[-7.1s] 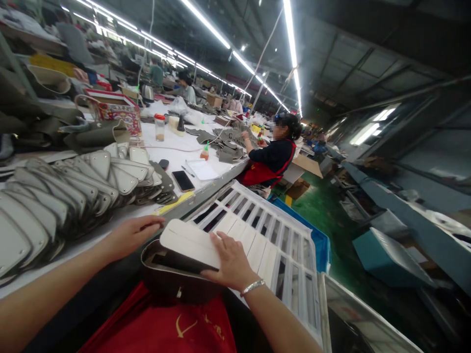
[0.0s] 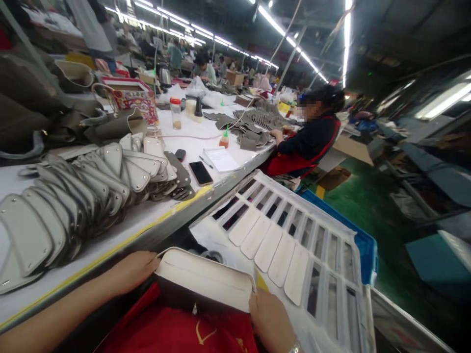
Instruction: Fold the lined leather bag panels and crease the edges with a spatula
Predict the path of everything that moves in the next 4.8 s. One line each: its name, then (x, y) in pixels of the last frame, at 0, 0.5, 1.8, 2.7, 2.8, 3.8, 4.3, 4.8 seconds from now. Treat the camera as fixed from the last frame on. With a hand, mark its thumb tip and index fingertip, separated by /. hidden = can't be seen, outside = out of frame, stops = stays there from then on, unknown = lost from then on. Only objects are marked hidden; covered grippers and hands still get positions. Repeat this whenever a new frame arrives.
right hand: (258, 293)/(251, 302) (228, 282)/(230, 269) (257, 293)/(255, 302) (258, 292)/(255, 306) (257, 291)/(255, 307) (256, 290)/(254, 305) (253, 289)/(254, 307) (257, 297)/(256, 309)

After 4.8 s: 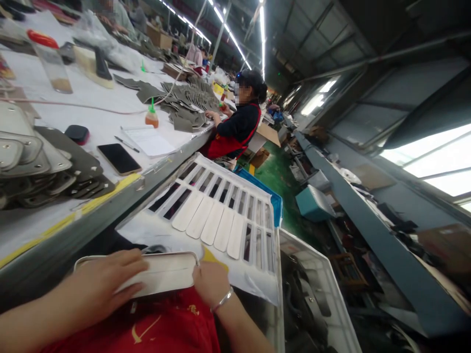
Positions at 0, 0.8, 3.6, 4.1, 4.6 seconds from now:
olive leather bag piece with cream lining: (147, 275) (120, 280) (142, 283) (146, 281) hidden
left hand: (152, 287)/(166, 270) (164, 297)/(188, 275) (168, 260)/(176, 269) (160, 269)/(179, 261) (154, 222)/(171, 206)
right hand: (198, 266)/(199, 276) (195, 260)/(196, 276) (188, 257)/(185, 260) (183, 268)/(185, 261) (178, 219)/(175, 224)

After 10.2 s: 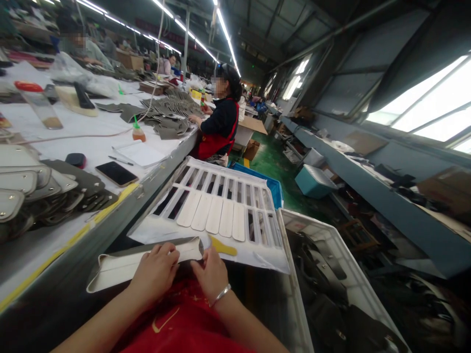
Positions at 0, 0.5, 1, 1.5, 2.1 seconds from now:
olive leather bag piece with cream lining: (144, 265) (140, 264) (142, 261) (141, 255) (145, 253)
left hand: (175, 262)/(177, 262) (172, 260)/(174, 259) (154, 260)/(152, 265) (153, 255)/(154, 256) (127, 263)/(135, 264)

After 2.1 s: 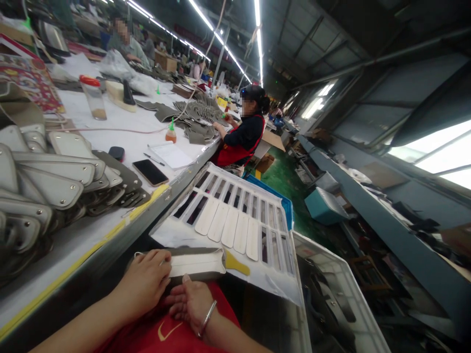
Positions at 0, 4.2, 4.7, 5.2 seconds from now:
olive leather bag piece with cream lining: (179, 265) (196, 276) stops
left hand: (166, 274)/(170, 276) (188, 292)/(197, 260) (196, 289)/(200, 257) (217, 290)/(214, 256)
right hand: (189, 271)/(173, 291) (238, 311)/(234, 325) (237, 269)/(238, 260) (230, 274)/(235, 255)

